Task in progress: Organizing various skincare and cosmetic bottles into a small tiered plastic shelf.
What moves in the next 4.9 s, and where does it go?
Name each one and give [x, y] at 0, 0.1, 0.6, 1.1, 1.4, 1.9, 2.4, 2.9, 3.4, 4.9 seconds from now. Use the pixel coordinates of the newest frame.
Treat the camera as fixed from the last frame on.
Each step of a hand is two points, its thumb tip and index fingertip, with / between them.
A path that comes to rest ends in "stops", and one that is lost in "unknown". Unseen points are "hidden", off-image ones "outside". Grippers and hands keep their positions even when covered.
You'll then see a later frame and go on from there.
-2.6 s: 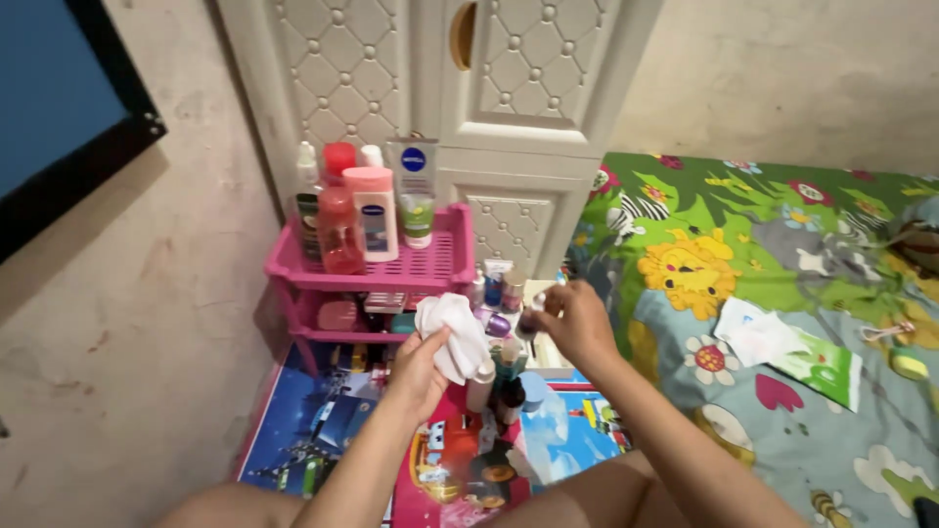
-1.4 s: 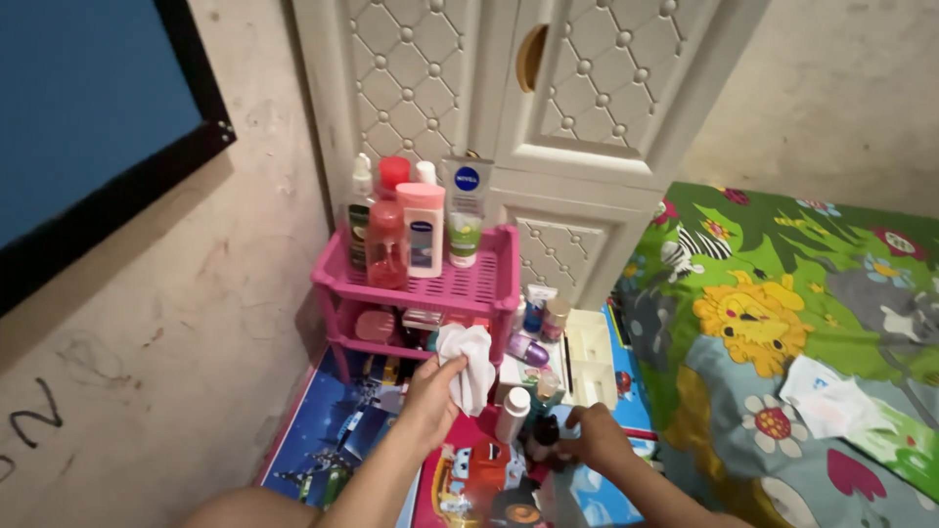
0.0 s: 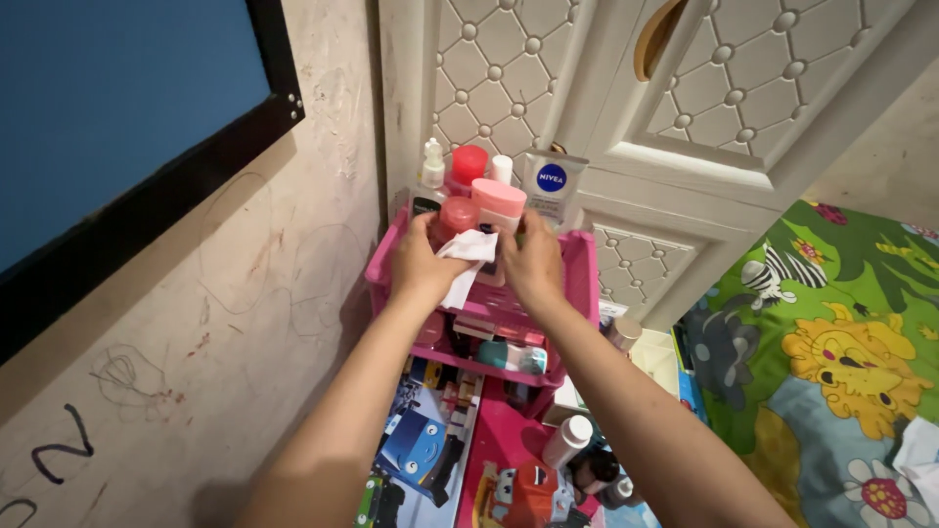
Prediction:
white wet wipe: [467, 260] [467, 262] [483, 258] [522, 339] [535, 433] [535, 476] [529, 489] [523, 476] [506, 361] [411, 206]
coral red round-capped bottle: [456, 227] [457, 226] [467, 218] [518, 283] [535, 380] [535, 432] [526, 452] [527, 443] [528, 463] [528, 463]
pink Vaseline lotion bottle: [496, 220] [497, 219] [512, 217] [564, 264] [579, 357] [578, 426] [560, 444] [572, 455] [574, 477] [574, 477]
clear spray bottle with black label: [428, 188] [428, 188] [428, 188] [428, 188] [428, 188] [428, 188] [428, 188] [428, 188] [428, 188] [422, 206]
slim white spray bottle: [502, 170] [502, 170] [502, 170] [502, 170] [502, 170] [502, 170] [502, 170] [502, 170] [502, 170] [490, 210]
left hand: [478, 257]/[437, 216] [481, 260]/[439, 219] [497, 252]/[444, 205] [545, 339]/[493, 263] [561, 433]/[521, 352] [556, 471]/[527, 405] [547, 490]/[523, 432] [534, 478]/[503, 407] [517, 356]/[509, 335] [440, 223]/[396, 196]
right hand: [499, 227]/[515, 216] [498, 227]/[513, 215] [516, 232]/[526, 216] [569, 292]/[593, 265] [585, 388]/[616, 379] [587, 461]/[609, 405] [577, 478]/[576, 431] [576, 492]/[593, 441] [583, 366]/[613, 330] [467, 208]/[496, 190]

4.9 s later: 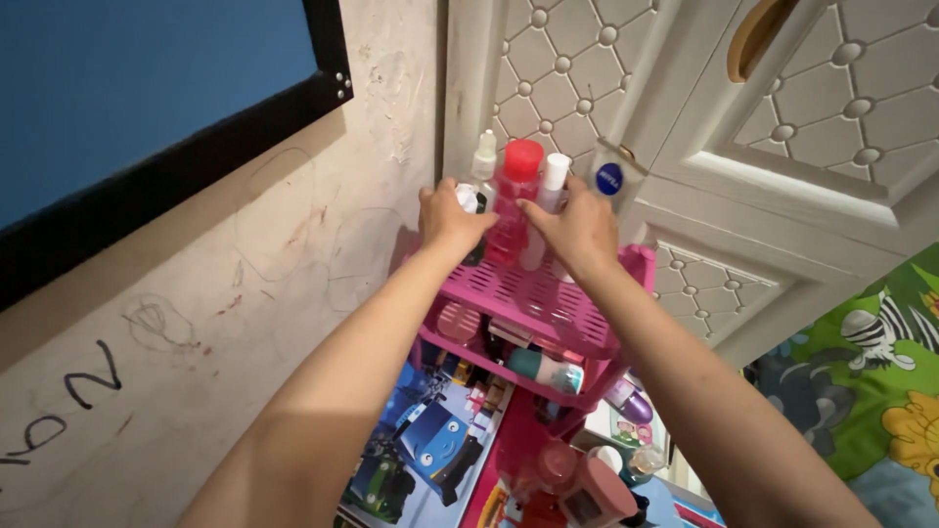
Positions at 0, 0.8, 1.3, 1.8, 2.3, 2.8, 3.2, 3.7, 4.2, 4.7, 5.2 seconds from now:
white wet wipe: [467, 197] [488, 200] [488, 213] [482, 211] [481, 307] [489, 394] [484, 416] [478, 432] [478, 430] [435, 340] [469, 205]
clear spray bottle with black label: [478, 198] [500, 200] [504, 209] [503, 216] [502, 314] [505, 395] [497, 408] [490, 426] [482, 440] stops
pink bottle with red cap: [514, 202] [525, 193] [524, 198] [533, 198] [537, 287] [532, 377] [521, 400] [512, 413] [506, 419] [504, 411] [504, 411]
slim white spray bottle: [544, 210] [545, 213] [545, 225] [559, 244] [556, 356] [552, 424] [541, 432] [533, 440] [535, 443] [537, 433] [537, 433]
left hand: [494, 217]/[454, 185] [518, 220]/[474, 175] [522, 232]/[493, 178] [527, 243]/[495, 173] [524, 345]/[496, 265] [526, 419]/[507, 365] [516, 434]/[495, 384] [509, 448]/[490, 399] [511, 457]/[483, 391] [477, 336]/[469, 331] [488, 209]/[456, 177]
right hand: [521, 205]/[556, 189] [527, 208]/[545, 189] [529, 216]/[542, 192] [534, 231]/[548, 199] [534, 333]/[547, 295] [537, 410]/[548, 381] [525, 432]/[539, 403] [521, 437]/[528, 406] [525, 436]/[537, 413] [560, 384]/[565, 367] [592, 262]/[638, 229]

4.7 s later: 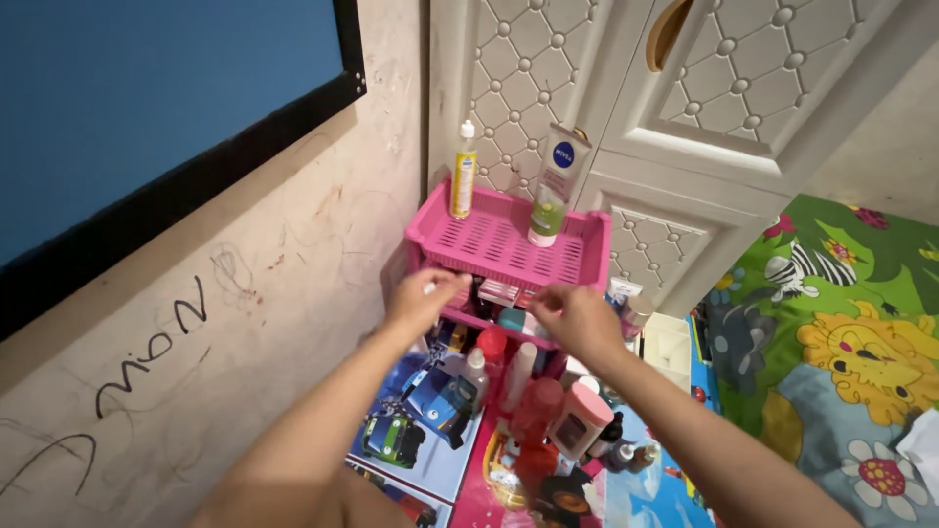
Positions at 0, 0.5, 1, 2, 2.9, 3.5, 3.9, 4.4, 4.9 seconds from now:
white wet wipe: [430, 289] [448, 182] [457, 173] [462, 226] [482, 403] [482, 421] [470, 432] [456, 445] [428, 378]
yellow bottle with white cap: [464, 173] [464, 173] [468, 151] [480, 206] [494, 400] [492, 414] stops
Nivea tube: [556, 185] [556, 185] [561, 174] [554, 201] [535, 389] [523, 417] stops
left hand: [465, 280]/[457, 282] [465, 184]/[435, 159] [475, 173]/[455, 160] [495, 224]/[457, 198] [504, 413]/[488, 372] [499, 433]/[485, 403] [497, 429]/[481, 410] [489, 409]/[480, 393] [451, 360]/[449, 355]
right hand: [536, 309]/[539, 300] [554, 218]/[588, 187] [546, 200]/[568, 189] [536, 238]/[548, 217] [532, 412]/[540, 399] [524, 435]/[535, 424] [521, 436]/[532, 422] [534, 408]/[545, 386] [555, 351]/[561, 346]

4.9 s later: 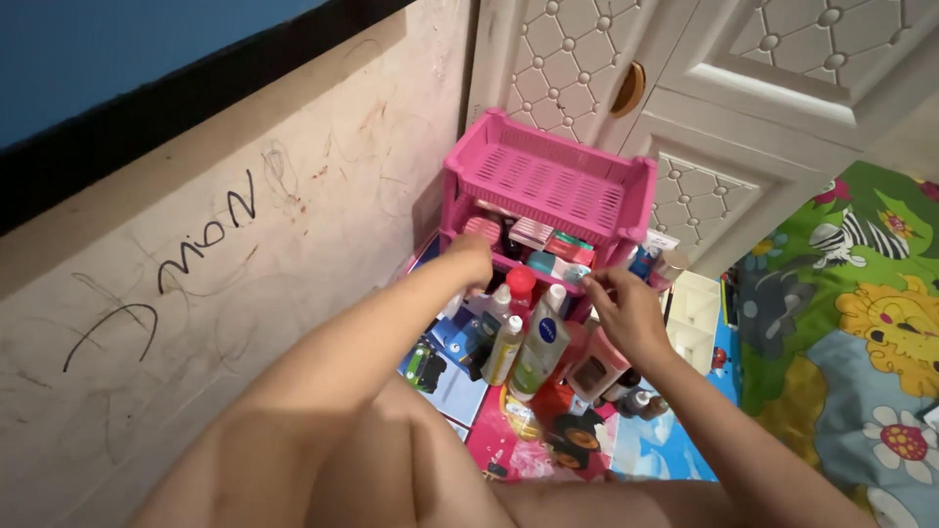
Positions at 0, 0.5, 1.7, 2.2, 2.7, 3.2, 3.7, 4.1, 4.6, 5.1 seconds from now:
white wet wipe: [452, 305] hidden [451, 237] [451, 238] [454, 240] hidden hidden hidden hidden hidden
pink compact case: [481, 229] hidden hidden [496, 215] [492, 211] [494, 211] [476, 241] hidden hidden hidden
roll-on deodorant with teal cap: [556, 267] [546, 245] [548, 256] [544, 239] [554, 235] [553, 248] [532, 250] [477, 301] hidden hidden
left hand: [476, 290]/[474, 285] [501, 210]/[505, 208] [498, 218]/[497, 220] [503, 223]/[502, 220] [522, 220]/[515, 220] [498, 224]/[501, 219] [463, 260]/[480, 238] [443, 309]/[443, 312] [444, 334]/[441, 335] [444, 340]/[443, 343]
right hand: [588, 283]/[594, 281] [553, 243]/[550, 223] [545, 267]/[537, 237] [542, 266]/[532, 209] [551, 267]/[539, 229] [553, 269]/[542, 236] [532, 271]/[531, 237] [494, 333]/[476, 294] [467, 343]/[465, 334] [470, 340]/[472, 330]

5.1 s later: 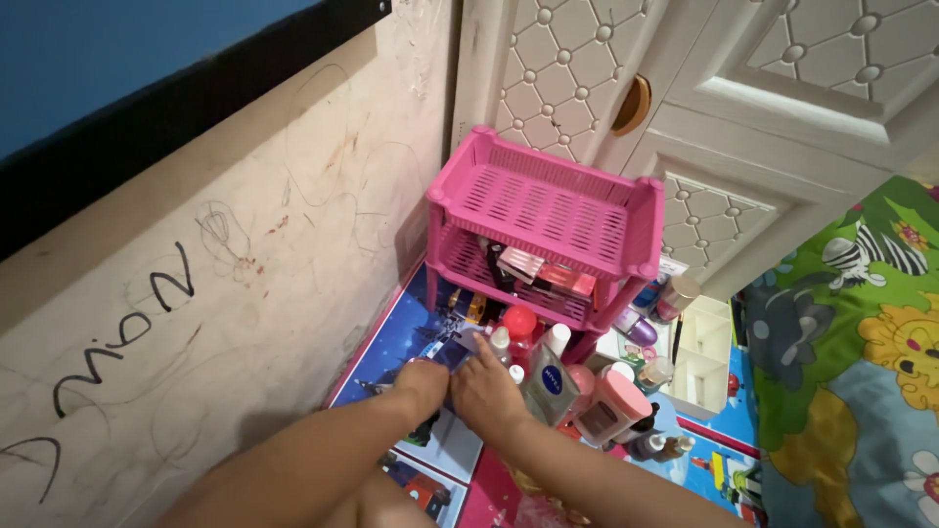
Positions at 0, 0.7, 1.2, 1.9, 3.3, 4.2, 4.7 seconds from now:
white wet wipe: hidden [435, 244] [429, 256] [429, 258] [470, 273] hidden hidden
bunch of black makeup tubes and palette: [514, 265] [514, 265] [514, 265] [501, 259] [514, 281] [569, 487] [571, 489]
left hand: [435, 384]/[434, 386] [448, 243]/[436, 239] [444, 254]/[435, 245] [443, 252]/[433, 236] [505, 264]/[489, 262] [545, 492]/[548, 484] [550, 469]/[549, 470]
right hand: [464, 393]/[466, 380] [543, 256]/[523, 218] [520, 298]/[498, 279] [499, 290]/[508, 247] [524, 305]/[525, 268] [587, 500]/[592, 469] [562, 488]/[563, 446]

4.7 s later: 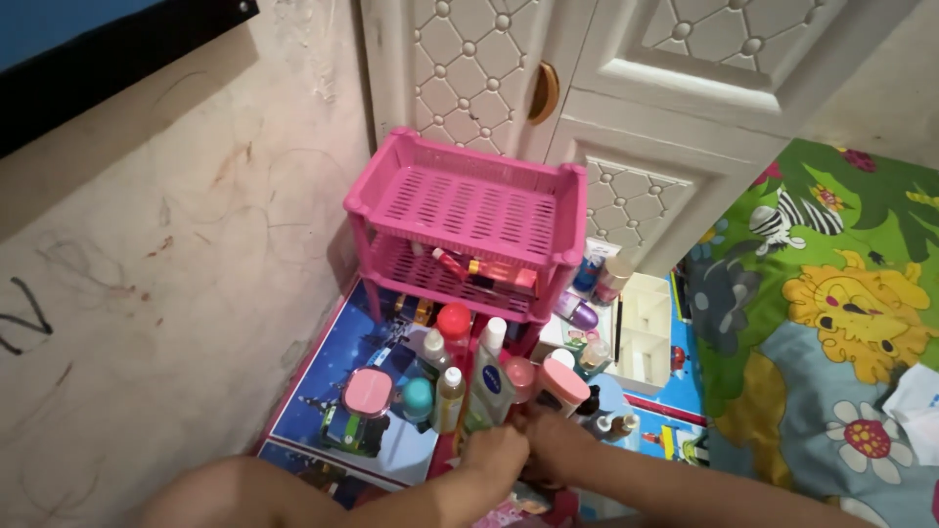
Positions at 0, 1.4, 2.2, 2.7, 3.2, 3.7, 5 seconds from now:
bunch of pink and orange cosmetic tubes: [494, 271] [481, 255] [473, 259] [468, 256] [439, 284] [494, 287] [659, 426]
left hand: [508, 455]/[508, 456] [454, 257]/[454, 258] [452, 252]/[453, 250] [445, 256]/[446, 254] [421, 293]/[413, 280] [494, 312]/[492, 285] [644, 437]/[642, 423]
right hand: [517, 471]/[515, 431] [475, 269]/[461, 263] [478, 288]/[477, 261] [478, 281]/[473, 262] [461, 308]/[457, 265] [502, 326]/[500, 274] [666, 444]/[648, 392]

